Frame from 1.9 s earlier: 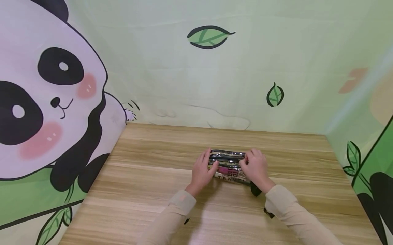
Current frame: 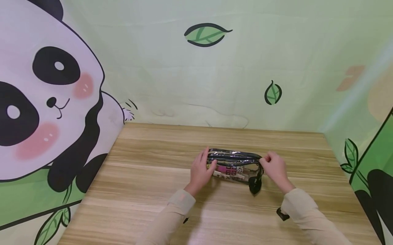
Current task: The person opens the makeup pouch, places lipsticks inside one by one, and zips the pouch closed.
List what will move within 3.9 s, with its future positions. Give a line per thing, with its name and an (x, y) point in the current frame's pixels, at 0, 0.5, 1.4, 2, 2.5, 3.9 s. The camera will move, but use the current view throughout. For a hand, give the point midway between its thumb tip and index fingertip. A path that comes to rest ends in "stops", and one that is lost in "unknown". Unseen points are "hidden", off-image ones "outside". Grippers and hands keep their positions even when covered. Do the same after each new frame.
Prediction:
right hand: (258, 158) (259, 159) (261, 161) (262, 163) (262, 166) unknown

